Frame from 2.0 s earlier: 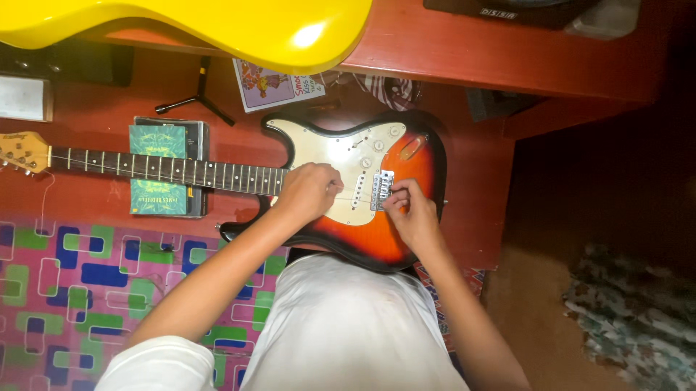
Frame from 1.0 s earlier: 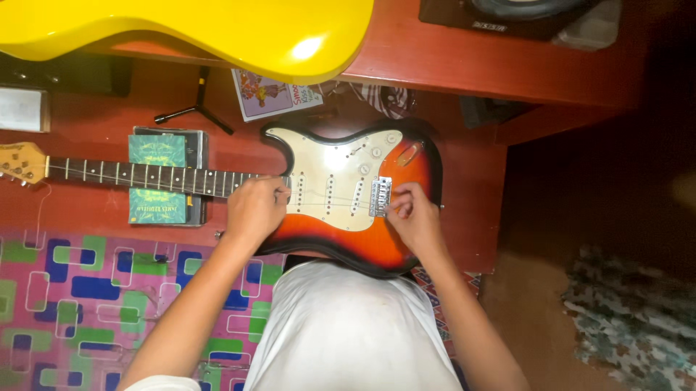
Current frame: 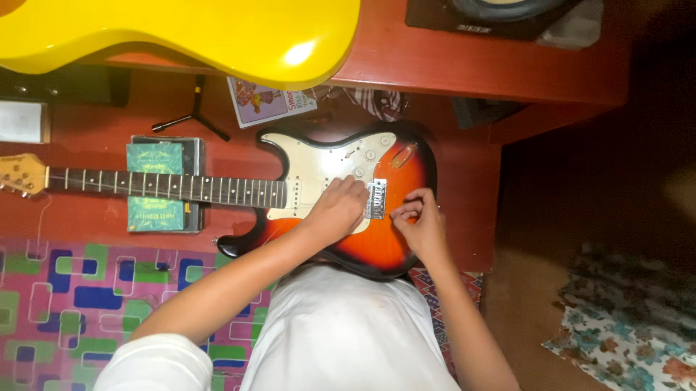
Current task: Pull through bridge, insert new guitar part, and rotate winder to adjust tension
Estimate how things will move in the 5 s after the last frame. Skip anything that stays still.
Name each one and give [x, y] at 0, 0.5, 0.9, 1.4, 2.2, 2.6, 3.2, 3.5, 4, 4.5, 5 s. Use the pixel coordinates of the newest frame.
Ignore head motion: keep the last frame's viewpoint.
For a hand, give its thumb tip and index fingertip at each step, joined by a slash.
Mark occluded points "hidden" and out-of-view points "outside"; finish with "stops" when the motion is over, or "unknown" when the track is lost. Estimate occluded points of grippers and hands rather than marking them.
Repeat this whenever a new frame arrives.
thin metal guitar string: [304, 204] [363, 206] [355, 203] [345, 201] [363, 207] [354, 203] [358, 205] [358, 203] [307, 207] [304, 207] [358, 205]
left hand: [359, 208]/[358, 202] [354, 209]/[354, 203] [346, 204]/[341, 204] [333, 198]/[332, 200] [356, 210]/[353, 207] [344, 204]/[342, 203] [351, 204]/[348, 203] [346, 200]/[347, 204] [355, 205]/[361, 205] [360, 210]/[360, 208] [349, 204]/[350, 205]
right hand: [393, 218]/[404, 201] [383, 216]/[393, 200] [387, 218]/[396, 202] [387, 217]/[400, 201] [384, 213]/[396, 199] [386, 214]/[400, 198] [386, 214]/[399, 197] [386, 215]/[399, 198] [386, 216]/[394, 197] stops

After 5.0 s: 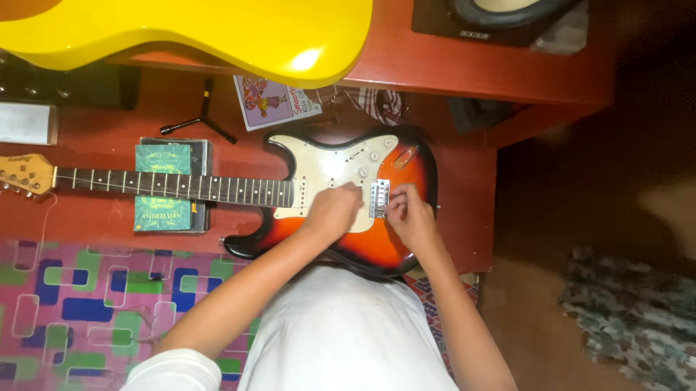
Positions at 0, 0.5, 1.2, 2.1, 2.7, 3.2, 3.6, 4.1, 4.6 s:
thin metal guitar string: [364, 204] [364, 205] [352, 201] [314, 201] [172, 207] outside outside outside [45, 168]
left hand: [355, 204]/[356, 205] [353, 199]/[353, 200] [330, 199]/[328, 203] [268, 202]/[264, 199] [160, 207]/[162, 199] outside outside outside [33, 197]/[46, 192]
right hand: [388, 215]/[395, 197] [393, 215]/[403, 200] [387, 213]/[394, 202] [374, 207]/[381, 202] [174, 215]/[173, 212] outside/[5, 210] outside outside [37, 160]/[49, 156]

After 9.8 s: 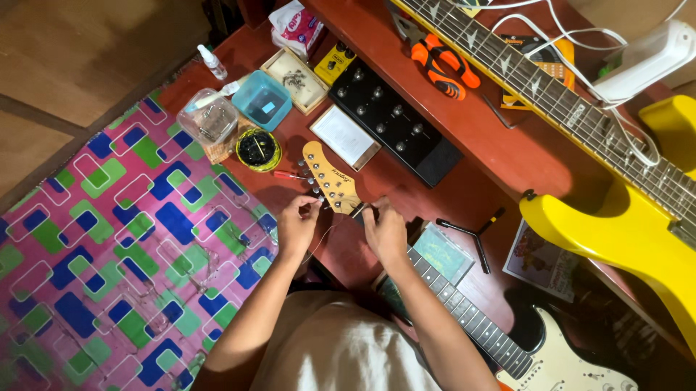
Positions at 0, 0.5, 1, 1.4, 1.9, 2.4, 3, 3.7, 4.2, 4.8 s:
left hand: [319, 203]/[316, 201] [323, 201]/[321, 199] [321, 200]/[321, 202] [319, 199]/[319, 202] [320, 199]/[320, 202] [321, 199]/[321, 202] [321, 200]/[315, 200] [326, 200]/[328, 196] stops

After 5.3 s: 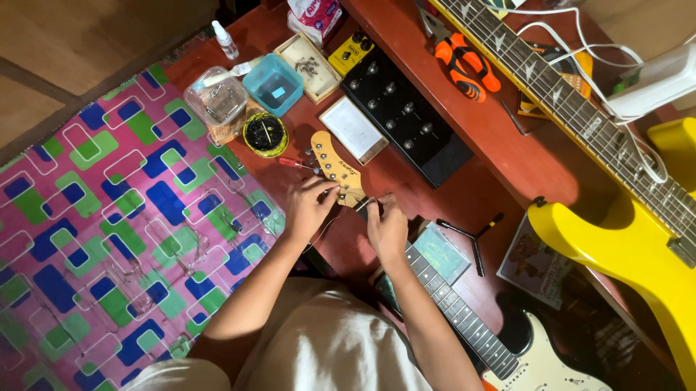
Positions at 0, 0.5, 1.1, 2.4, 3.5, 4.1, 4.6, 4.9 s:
left hand: [338, 188]/[339, 186] [328, 194]/[323, 188] [325, 194]/[325, 195] [328, 192]/[323, 186] [327, 188]/[327, 194] [325, 192]/[323, 190] [324, 184]/[327, 191] [322, 194]/[314, 189]

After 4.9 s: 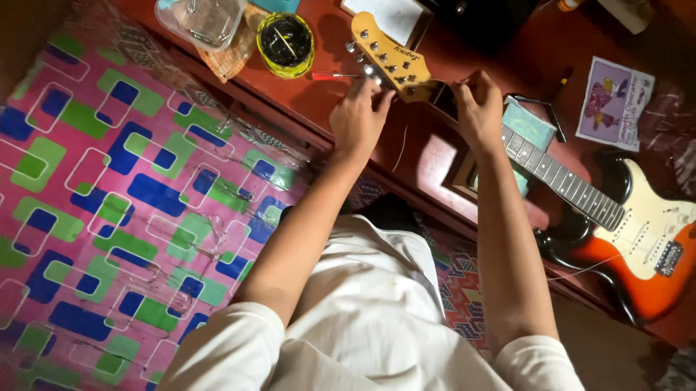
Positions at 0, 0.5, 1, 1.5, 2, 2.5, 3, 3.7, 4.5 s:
left hand: [392, 95]/[377, 94] [383, 93]/[374, 96] [381, 86]/[383, 104] [384, 87]/[378, 96] [384, 90]/[376, 93] [385, 94]/[378, 91] [379, 81]/[377, 93] [380, 87]/[376, 92] [386, 88]/[381, 94]

